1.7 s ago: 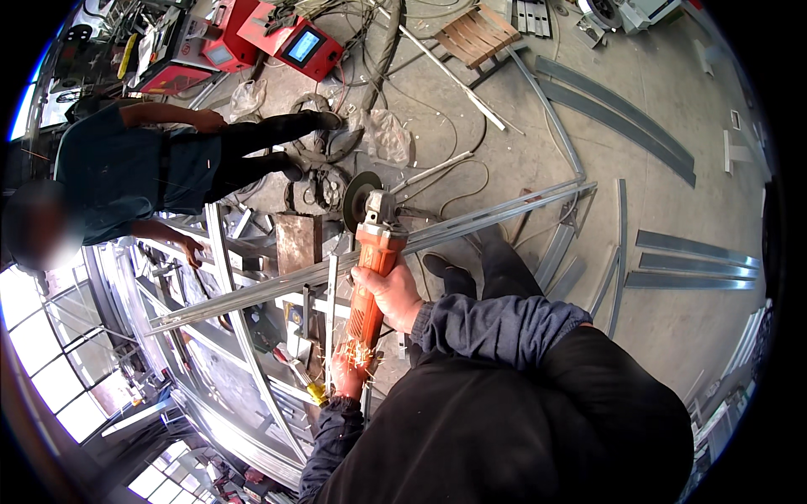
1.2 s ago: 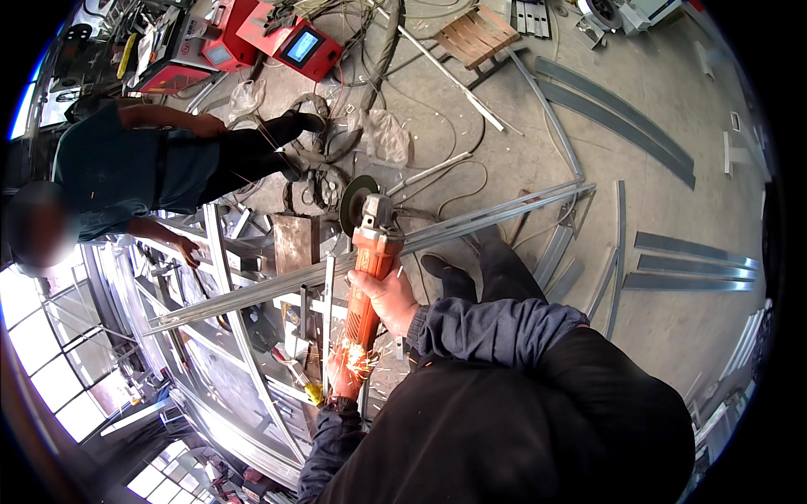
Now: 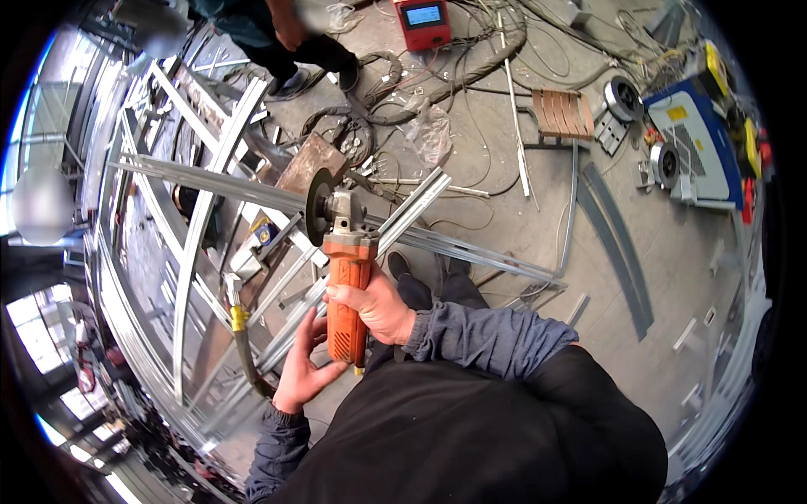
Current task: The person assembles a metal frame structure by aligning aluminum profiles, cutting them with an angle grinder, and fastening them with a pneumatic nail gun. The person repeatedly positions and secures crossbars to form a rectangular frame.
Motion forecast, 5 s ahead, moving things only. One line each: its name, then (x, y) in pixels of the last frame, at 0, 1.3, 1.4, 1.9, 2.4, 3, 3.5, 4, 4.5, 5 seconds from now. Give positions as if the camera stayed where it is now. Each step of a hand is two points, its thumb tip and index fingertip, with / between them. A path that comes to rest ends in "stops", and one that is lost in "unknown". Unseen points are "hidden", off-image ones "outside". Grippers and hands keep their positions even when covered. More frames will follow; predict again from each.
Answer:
orange angle grinder: (347, 267) (285, 329) (285, 333) (298, 404) (351, 426) (350, 435) (321, 489) (360, 446) (389, 422) (398, 411)
grooved aluminum profile: (315, 296) (315, 296) (315, 296) (305, 326) (302, 327) (290, 334) (268, 363) stops
left hand: (341, 361)/(308, 310) (272, 390)/(301, 371) (278, 396)/(300, 376) (311, 439)/(308, 407) (361, 442)/(357, 421) (358, 447)/(356, 431) outside (369, 444)/(371, 446) (396, 407)/(401, 406) (397, 400)/(403, 398)
right hand: (332, 288)/(332, 260) (248, 358)/(254, 328) (250, 368)/(258, 340) (366, 268)/(338, 250) (390, 245)/(374, 241) (378, 260)/(343, 248) (395, 318)/(380, 318) (267, 411)/(253, 410) (257, 391)/(239, 395) unknown

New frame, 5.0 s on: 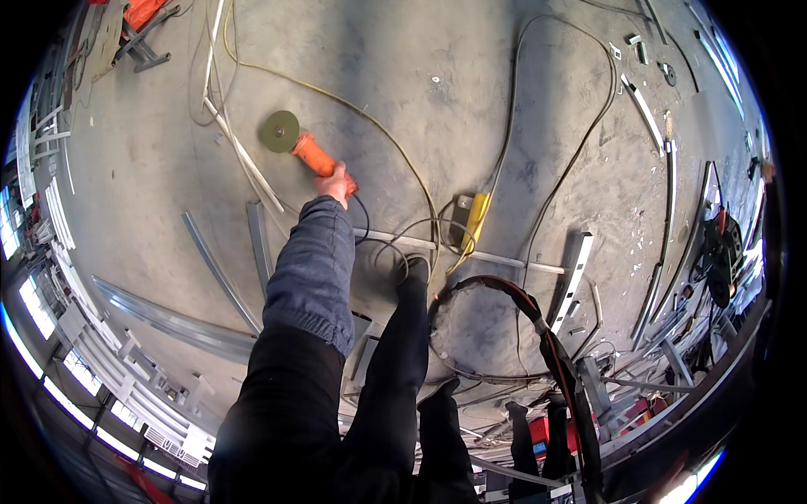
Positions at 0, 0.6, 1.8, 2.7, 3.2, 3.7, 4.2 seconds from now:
orange angle grinder: (310, 151) (321, 179) stops
grooved aluminum profile: (686, 250) (686, 250) (589, 409) (519, 472) (521, 471) (519, 480) (521, 488)
left hand: (337, 162)/(331, 170) (479, 415)/(488, 407) (566, 495)/(583, 485) outside (514, 503)/(524, 501) stops

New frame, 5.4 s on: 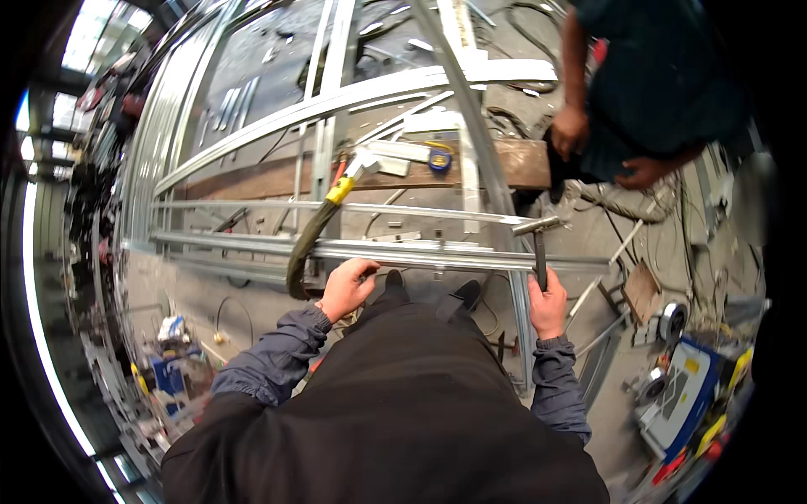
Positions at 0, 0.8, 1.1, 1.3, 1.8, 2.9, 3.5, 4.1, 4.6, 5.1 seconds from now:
welding gun with yellow tape and sleeved hose: (340, 189) (343, 193) (305, 200) (257, 257) (229, 353) (196, 328) (209, 336) (234, 329) (187, 280) (207, 298)
metal hammer with dark handle: (540, 249) (408, 227) (400, 165) (386, 222) (348, 289) (314, 277) (334, 182) (382, 163) hidden hidden
grooved aluminum profile: (366, 253) (268, 253) (268, 253) (268, 253) (268, 253) (268, 253) (268, 253) (268, 253) hidden hidden
left hand: (375, 279)/(378, 268) (345, 220)/(340, 210) (309, 240)/(311, 224) (277, 291)/(275, 274) (260, 366)/(250, 358) (224, 337)/(220, 333) (238, 349)/(232, 344) (258, 353)/(252, 342) (218, 293)/(213, 284) (233, 299)/(232, 293)
right hand: (533, 276)/(537, 268) (401, 259)/(410, 251) (383, 209)/(388, 195) (359, 250)/(362, 236) (362, 306)/(364, 296) (322, 290)/(330, 277) (343, 193)/(353, 186) (385, 164)/(386, 157) (252, 286)/(244, 263) (269, 327)/(260, 308)

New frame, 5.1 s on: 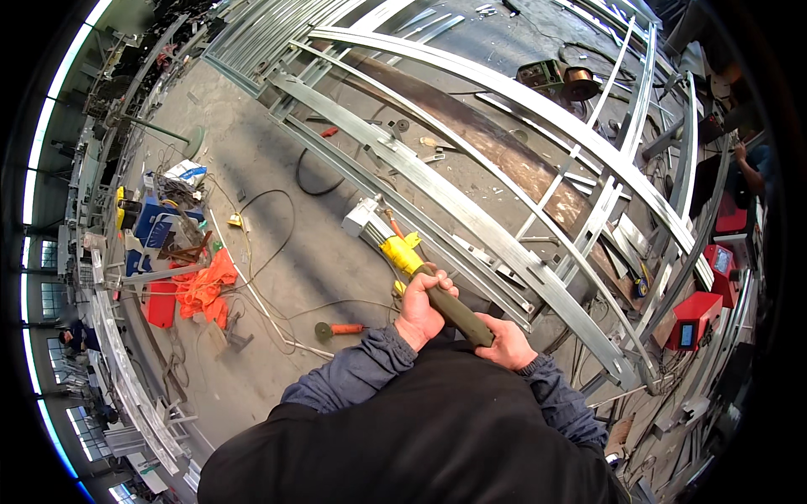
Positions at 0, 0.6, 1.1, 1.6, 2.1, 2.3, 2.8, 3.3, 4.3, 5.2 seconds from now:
welding gun with yellow tape and sleeved hose: (398, 251) (395, 241) (348, 243) (372, 239) (430, 228) (444, 230) (465, 235) (492, 243) (498, 264) hidden
long thin metal bar: (494, 170) (494, 170) (494, 170) (494, 170) (494, 170) (494, 170) (494, 170) (494, 170) (494, 170) (514, 149)
left hand: (435, 277)/(432, 265) (433, 276)/(430, 259) (405, 273)/(401, 256) (431, 270)/(427, 255) (471, 257)/(469, 246) (477, 255)/(477, 247) (450, 259)/(459, 258) (308, 184)/(320, 176) (354, 102)/(366, 93) (380, 97)/(390, 90)
right hand: (475, 349)/(469, 316) (470, 349)/(465, 313) (551, 318)/(576, 294) (563, 298)/(586, 272) (544, 302)/(559, 274) (495, 315)/(504, 279) (488, 288)/(493, 265) (496, 269)/(505, 261) (488, 266)/(502, 252) (510, 187)/(516, 182)

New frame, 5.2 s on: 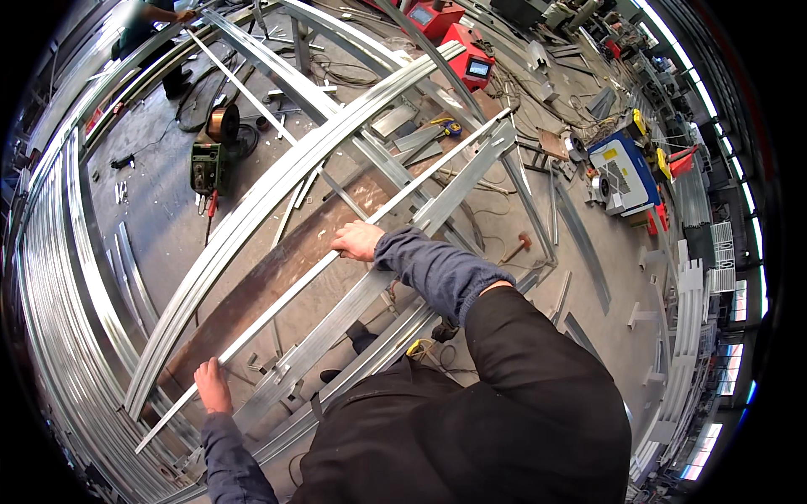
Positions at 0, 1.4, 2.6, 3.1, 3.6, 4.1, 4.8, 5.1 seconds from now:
long thin metal bar: (328, 260) (312, 330) (315, 336) (330, 336) (310, 360) (342, 328) (352, 319) (354, 316)
left hand: (222, 371)/(215, 359) (277, 404)/(267, 402) (260, 414)/(255, 410) (260, 420)/(254, 411) (207, 444)/(194, 442) (211, 455)/(206, 455) (222, 467)/(203, 456) (226, 472)/(202, 457)
right hand: (342, 256)/(337, 248) (405, 269)/(397, 265) (418, 248)/(413, 244) (416, 254)/(411, 249) (315, 370)/(289, 359) (311, 378)/(288, 377) (428, 245)/(413, 229) (442, 237)/(427, 226)

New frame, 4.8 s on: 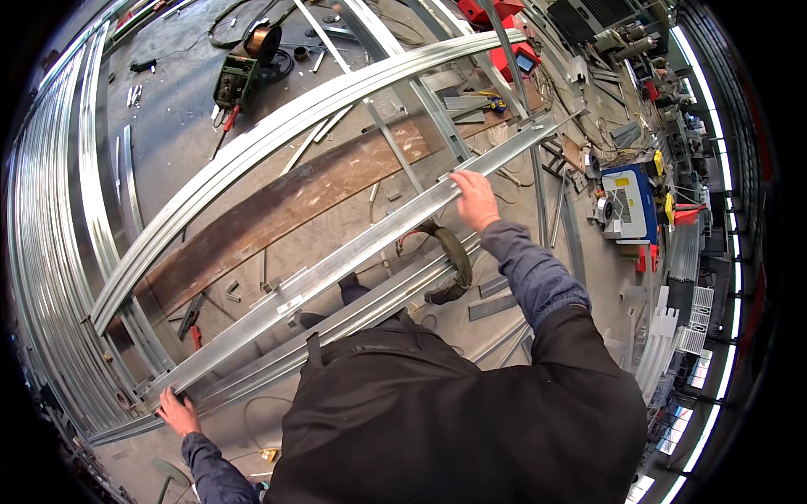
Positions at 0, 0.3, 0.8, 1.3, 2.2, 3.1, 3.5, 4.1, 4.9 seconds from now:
long thin metal bar: (353, 262) (360, 257) (365, 250) (352, 265) (376, 247) (412, 223) (415, 222) (417, 220) (386, 255)
left hand: (186, 401)/(167, 386) (189, 408)/(166, 387) (192, 411)/(162, 391) (221, 381)/(212, 370) (293, 331)/(284, 306) (289, 336)/(278, 312) (288, 342)/(278, 318) (293, 345)/(283, 318) (296, 339)/(285, 317)
right hand: (459, 198)/(449, 179) (470, 196)/(459, 182) (470, 198)/(461, 184) (474, 197)/(466, 183) (469, 199)/(462, 185) (529, 143)/(530, 128) (524, 131)/(530, 130) (523, 106)/(528, 101) (340, 119)/(324, 104)

